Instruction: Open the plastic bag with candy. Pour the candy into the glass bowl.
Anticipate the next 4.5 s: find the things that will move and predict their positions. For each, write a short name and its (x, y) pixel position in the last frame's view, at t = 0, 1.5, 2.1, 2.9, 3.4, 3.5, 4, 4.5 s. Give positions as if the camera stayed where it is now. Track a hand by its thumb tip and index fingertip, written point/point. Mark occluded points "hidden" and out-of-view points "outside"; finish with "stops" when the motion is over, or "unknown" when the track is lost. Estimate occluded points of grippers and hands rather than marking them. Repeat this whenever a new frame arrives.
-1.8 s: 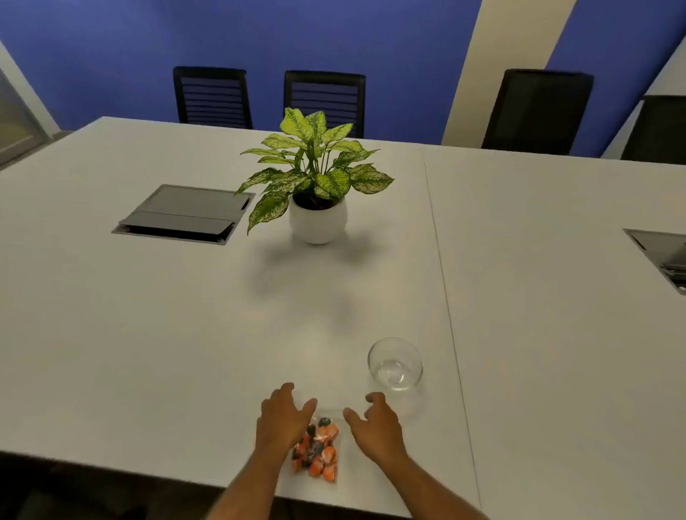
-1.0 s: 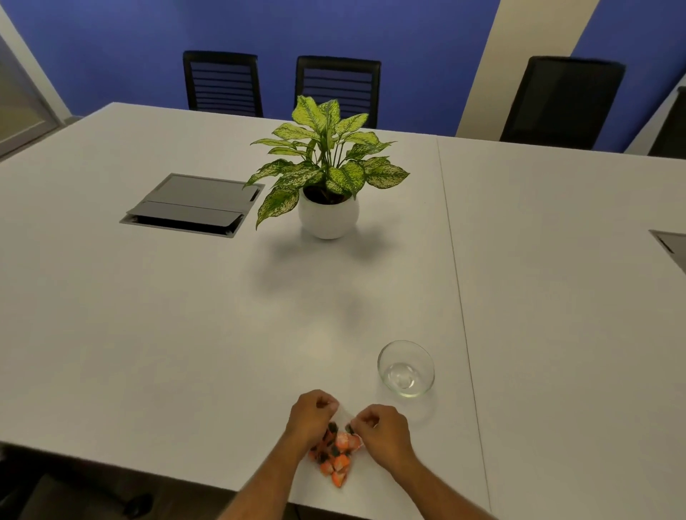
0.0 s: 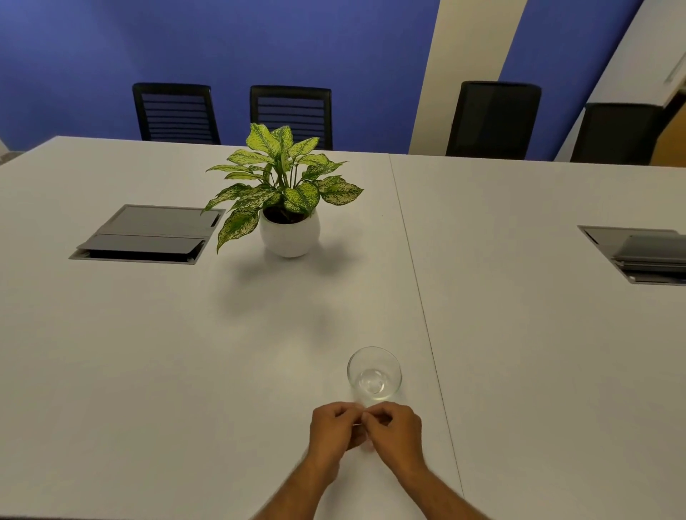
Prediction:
clear plastic bag: (361, 429) (366, 430) (364, 431) (364, 429) (371, 407) (385, 395) (399, 372) (400, 357)
orange and black candies: (359, 436) (367, 443) (364, 442) (363, 435) (367, 416) (380, 403) (399, 382) (410, 367)
left hand: (359, 409)/(368, 410) (368, 416)/(366, 420) (356, 410)/(362, 417) (350, 412)/(340, 417) (359, 388)/(355, 396) (369, 379)/(365, 386) (384, 347)/(382, 363) (333, 348)/(332, 349)
right hand: (363, 416)/(359, 415) (368, 425)/(365, 411) (362, 410)/(360, 408) (386, 408)/(386, 417) (396, 397)/(385, 412) (392, 393)/(377, 408) (398, 366)/(381, 367) (413, 345)/(409, 345)

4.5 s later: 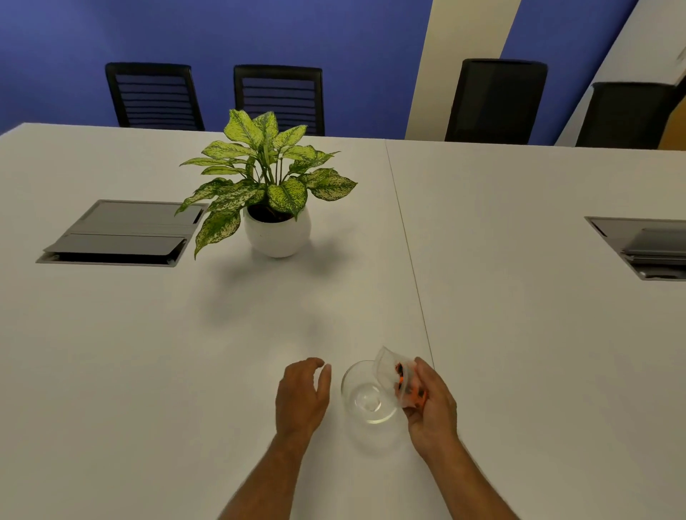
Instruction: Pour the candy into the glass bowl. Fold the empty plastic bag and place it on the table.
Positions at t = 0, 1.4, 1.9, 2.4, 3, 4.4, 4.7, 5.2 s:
clear plastic bag: (400, 378) (374, 380) (375, 380) (381, 357) (372, 375) (317, 448) (315, 456) (312, 447)
orange and black candies: (411, 388) (366, 397) stops
left hand: (326, 367)/(324, 366) (341, 381)/(318, 355) (339, 383)/(318, 356) (331, 375)/(313, 357) (354, 353)/(355, 359) (309, 477)/(302, 429) (302, 487)/(294, 424) (310, 469)/(287, 415)
right hand: (414, 366)/(409, 363) (368, 365)/(371, 348) (373, 362)/(374, 344) (396, 340)/(405, 319) (384, 356)/(418, 334) (326, 480)/(328, 434) (320, 479)/(330, 427) (320, 444)/(328, 413)

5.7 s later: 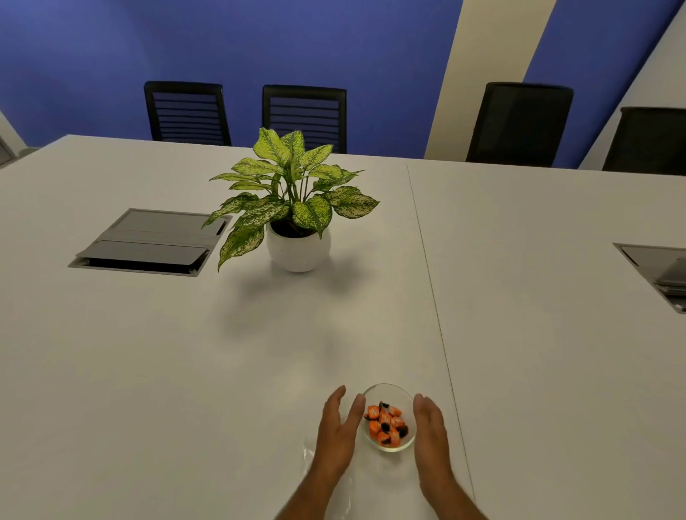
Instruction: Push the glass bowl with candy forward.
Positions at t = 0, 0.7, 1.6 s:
orange and black candies: (386, 423) (392, 407) (391, 266)
glass bowl: (388, 417) (392, 400) (392, 260)
left hand: (362, 395)/(347, 384) (373, 365)/(374, 376) (376, 236)/(380, 250)
right hand: (415, 398)/(421, 396) (420, 382)/(412, 389) (411, 240)/(408, 253)

